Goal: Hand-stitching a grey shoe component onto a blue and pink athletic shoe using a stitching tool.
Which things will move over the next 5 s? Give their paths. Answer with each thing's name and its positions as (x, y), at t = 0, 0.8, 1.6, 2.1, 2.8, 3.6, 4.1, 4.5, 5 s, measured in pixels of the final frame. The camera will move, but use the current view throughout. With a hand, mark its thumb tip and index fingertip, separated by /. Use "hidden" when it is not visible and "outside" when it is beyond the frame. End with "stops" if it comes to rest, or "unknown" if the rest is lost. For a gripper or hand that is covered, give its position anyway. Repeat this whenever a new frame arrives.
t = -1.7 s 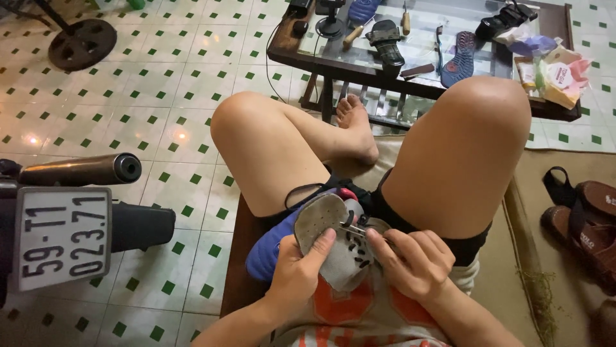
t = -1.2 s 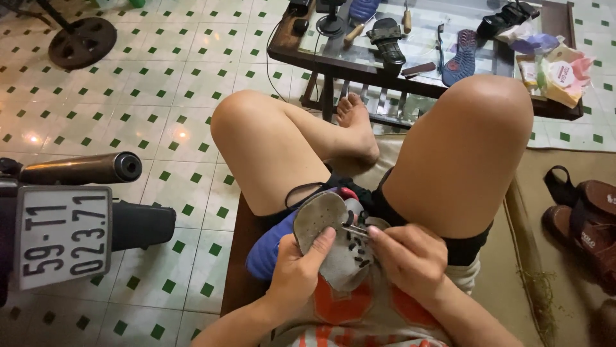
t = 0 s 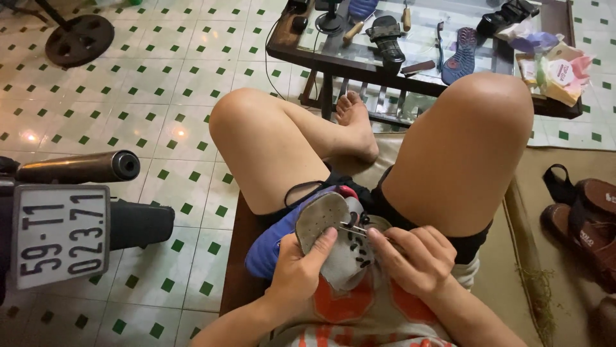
grey perforated insole: (333, 240) (334, 243) (329, 239) (330, 240) (330, 233) (332, 235) (328, 226) (326, 228) (331, 232)
metal tweezers: (356, 229) (360, 228) (354, 227) (360, 229) (354, 225) (359, 217) (443, 193) (354, 231) (354, 223)
left hand: (332, 232)/(335, 250) (335, 229)/(352, 219) (332, 227)/(353, 219) (333, 229)/(353, 223) (331, 223)/(351, 216) (330, 227)/(343, 229) (326, 218)/(334, 220) (326, 219)/(343, 210) (327, 224)/(333, 239)
right hand: (376, 235)/(372, 231) (371, 235)/(358, 227) (372, 235)/(369, 226) (372, 242)/(367, 229) (379, 228)/(374, 227) (385, 234)/(369, 213) (456, 223)/(444, 201) (372, 252)/(363, 229) (374, 241)/(366, 219)

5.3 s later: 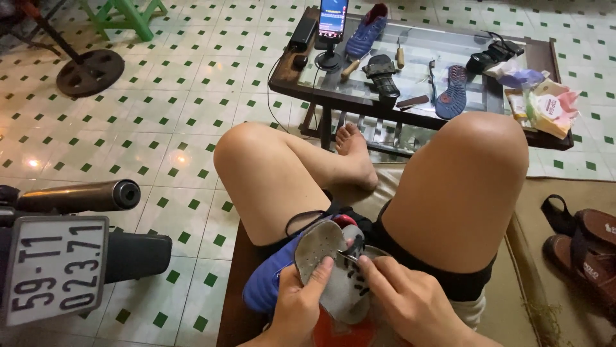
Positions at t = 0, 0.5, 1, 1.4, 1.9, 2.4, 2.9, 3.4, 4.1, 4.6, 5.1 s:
left hand: (332, 259)/(348, 247) (331, 260)/(333, 279) (334, 263)/(326, 289) (333, 259)/(333, 277) (330, 253)/(348, 239) (325, 254)/(346, 242) (323, 255)/(341, 254) (327, 257)/(347, 248) stops
right hand: (377, 278)/(364, 259) (374, 276)/(361, 255) (374, 276)/(365, 254) (379, 275)/(376, 263) (372, 263)/(367, 252) (369, 261)/(362, 251) (364, 264)/(362, 248) (365, 267)/(358, 252) (375, 267)/(363, 254) (374, 266)/(362, 255) (372, 261)/(363, 254)

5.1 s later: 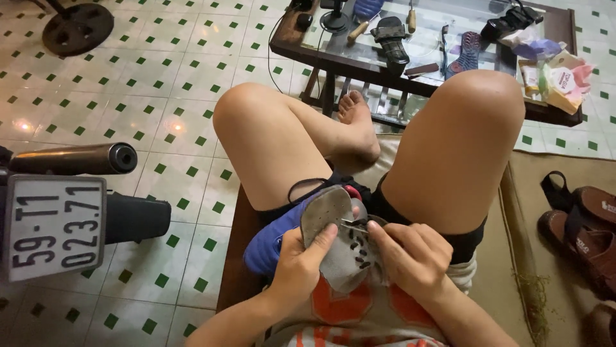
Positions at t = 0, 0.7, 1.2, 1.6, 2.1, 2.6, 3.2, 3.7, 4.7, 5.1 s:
left hand: (337, 226)/(357, 215) (337, 227)/(340, 240) (338, 227)/(345, 228) (336, 226)/(358, 215) (336, 226)/(338, 241) (337, 227)/(328, 243) (339, 233)/(358, 217) (335, 232)/(356, 220) (334, 230)/(349, 231) (333, 230)/(349, 226)
right hand: (381, 232)/(371, 225) (376, 236)/(368, 229) (383, 238)/(369, 224) (376, 238)/(373, 222) (378, 239)/(369, 226) (377, 238)/(366, 229) (377, 241)/(364, 231) (376, 240)/(362, 242) (377, 233)/(373, 222) (376, 238)/(374, 224)

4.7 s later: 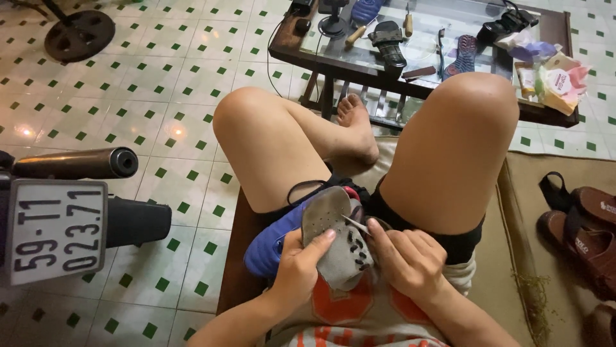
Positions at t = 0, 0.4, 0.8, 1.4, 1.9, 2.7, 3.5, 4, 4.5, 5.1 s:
grey perforated insole: (336, 237) (333, 237) (336, 239) (330, 235) (334, 231) (324, 225) (325, 228) (327, 229) stops
metal tweezers: (358, 225) (357, 228) (357, 229) (396, 199) (405, 176) (380, 223) (352, 219) (350, 219) (347, 221) (355, 219)
left hand: (332, 231)/(347, 232) (331, 231)/(346, 227) (334, 232)/(344, 244) (325, 227)/(337, 230) (317, 225)/(336, 214) (314, 216)/(312, 238) (317, 217)/(314, 240) (323, 221)/(314, 243) (330, 226)/(324, 246) (331, 224)/(327, 243)
right hand: (375, 233)/(370, 223) (374, 239)/(371, 225) (373, 243)/(362, 229) (409, 214)/(410, 201) (424, 187)/(423, 180) (399, 229)/(393, 217) (377, 234)/(369, 220) (374, 234)/(367, 220) stops

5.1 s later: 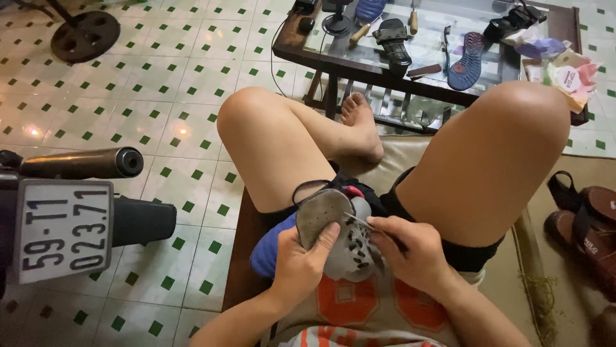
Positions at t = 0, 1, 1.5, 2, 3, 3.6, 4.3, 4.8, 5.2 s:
grey perforated insole: (334, 234) (337, 238) (337, 239) (340, 240) (359, 228) (359, 220) (356, 214) stops
metal tweezers: (361, 222) (356, 228) (357, 228) (365, 235) (392, 218) (388, 211) (384, 209) (380, 209) (377, 215)
black shoelace: (307, 183) (307, 183) (307, 183) (307, 183) (215, 229) (208, 217) (134, 211) (222, 226) hidden
left hand: (336, 227)/(333, 246) (337, 228)/(344, 225) (337, 229)/(341, 234) (343, 236)/(346, 222) (71, 210)/(51, 210) (116, 196)/(90, 194) (13, 224)/(40, 197) (187, 198)/(187, 175) (355, 220)/(339, 197)
right hand: (376, 236)/(369, 223) (374, 239)/(367, 230) (373, 238)/(370, 229) (382, 246)/(376, 230) (401, 230)/(395, 219) (400, 225)/(393, 214) (396, 224)/(391, 212) (391, 223)/(388, 212) (389, 228)/(384, 215)

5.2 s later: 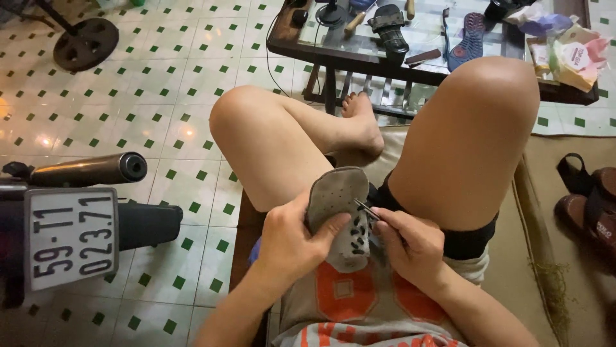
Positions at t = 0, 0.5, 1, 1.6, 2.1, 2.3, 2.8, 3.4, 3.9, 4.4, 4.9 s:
grey perforated insole: (345, 214) (339, 228) (330, 222) (327, 222) (331, 226) (330, 226) (330, 227) (329, 229) (332, 236) stops
metal tweezers: (369, 211) (358, 216) (353, 216) (346, 217) (349, 217) (348, 215) (356, 217) (356, 222) (359, 224) stops
left hand: (344, 217)/(329, 195) (336, 219)/(339, 219) (336, 217)/(340, 217) (333, 216)/(337, 223) (339, 220)/(344, 218) (341, 220)/(344, 219) (338, 221)/(341, 219) (335, 222)/(337, 225) (337, 224)/(341, 219) (340, 225)/(348, 212) (339, 225)/(345, 216)
right hand: (381, 224)/(375, 210) (374, 227)/(369, 213) (367, 229)/(365, 213) (366, 226)/(362, 221) (365, 226)/(362, 215) (369, 226)/(362, 213) (369, 231)/(362, 218) (369, 233)/(361, 223) (374, 232)/(360, 227) stops

